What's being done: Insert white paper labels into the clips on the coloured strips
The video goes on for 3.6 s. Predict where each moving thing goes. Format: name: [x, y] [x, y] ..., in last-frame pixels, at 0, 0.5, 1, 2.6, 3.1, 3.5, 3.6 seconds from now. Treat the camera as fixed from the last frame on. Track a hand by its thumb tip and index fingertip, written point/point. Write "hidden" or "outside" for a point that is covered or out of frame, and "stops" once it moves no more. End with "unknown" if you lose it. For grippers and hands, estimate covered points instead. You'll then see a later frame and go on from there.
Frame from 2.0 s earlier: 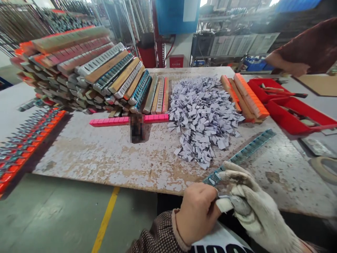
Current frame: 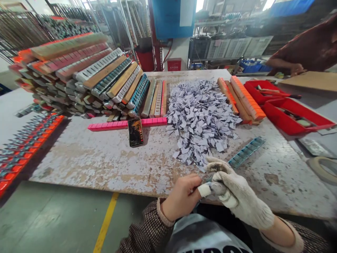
teal strip with clips: [231, 163] [231, 163] [224, 173] [228, 167] stops
white paper label: [209, 184] [220, 194] [228, 176] hidden hidden hidden hidden
white paper label: hidden hidden hidden [212, 184] [232, 210] [223, 199] [222, 193]
left hand: [209, 186]/[195, 196] [218, 194]/[201, 204] [188, 165]/[188, 159] [212, 191]/[201, 196] [242, 225]/[212, 223] [228, 208]/[215, 215] [222, 199]/[213, 204]
right hand: [219, 175]/[209, 164] [231, 190]/[220, 178] [240, 170]/[227, 160] [223, 172]/[219, 179] [235, 183]/[228, 185] [227, 192]/[215, 176] [231, 185]/[219, 168]

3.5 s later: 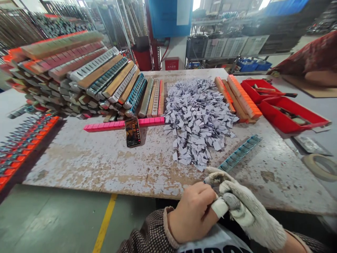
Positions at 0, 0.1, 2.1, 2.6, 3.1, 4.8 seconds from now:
teal strip with clips: [224, 167] [224, 167] [224, 167] [224, 167] [203, 175] [205, 174]
white paper label: hidden hidden [203, 187] [210, 190] [211, 174] hidden
left hand: [225, 207]/[212, 213] [219, 197]/[210, 203] [203, 189]/[188, 198] [209, 194]/[192, 202] [190, 172]/[186, 166] [213, 190]/[191, 195]
right hand: [224, 191]/[212, 174] [228, 184]/[216, 167] [211, 169]/[203, 163] [222, 182]/[214, 173] [218, 174]/[211, 175] unknown

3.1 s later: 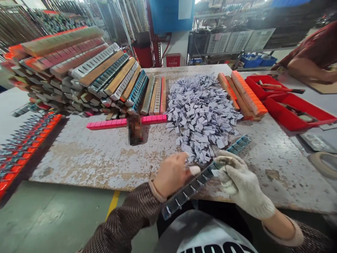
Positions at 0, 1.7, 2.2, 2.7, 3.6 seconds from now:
white paper label: hidden [213, 179] [213, 183] [216, 176] [219, 167]
left hand: [194, 170]/[189, 164] [218, 189]/[195, 193] [210, 190]/[197, 195] [203, 200]/[195, 184] [196, 166]/[199, 157]

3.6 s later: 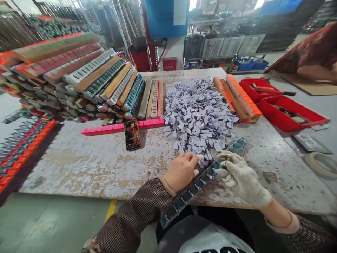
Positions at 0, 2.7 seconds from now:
left hand: [194, 170]/[197, 161] [181, 162]/[185, 155]

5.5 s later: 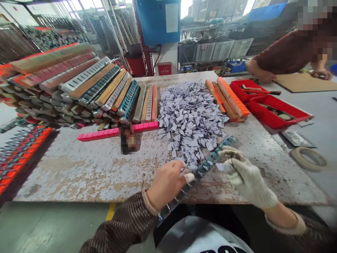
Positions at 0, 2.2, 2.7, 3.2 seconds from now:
teal strip with clips: [197, 174] [200, 174] [200, 174] [192, 179]
white paper label: [184, 170] [209, 183] [210, 186] [221, 162]
left hand: [189, 178]/[184, 174] [211, 192]/[194, 200] [206, 193]/[192, 198] [197, 199]/[192, 181]

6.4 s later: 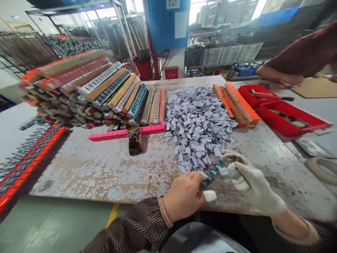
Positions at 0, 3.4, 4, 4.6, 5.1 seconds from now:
teal strip with clips: [202, 183] [194, 190] [195, 192] [189, 191] [191, 191]
white paper label: hidden hidden [226, 158] [225, 166] hidden
left hand: [206, 194]/[203, 187] [204, 209]/[199, 186] [192, 208]/[194, 191] [206, 160]/[210, 158] [206, 151]/[207, 151]

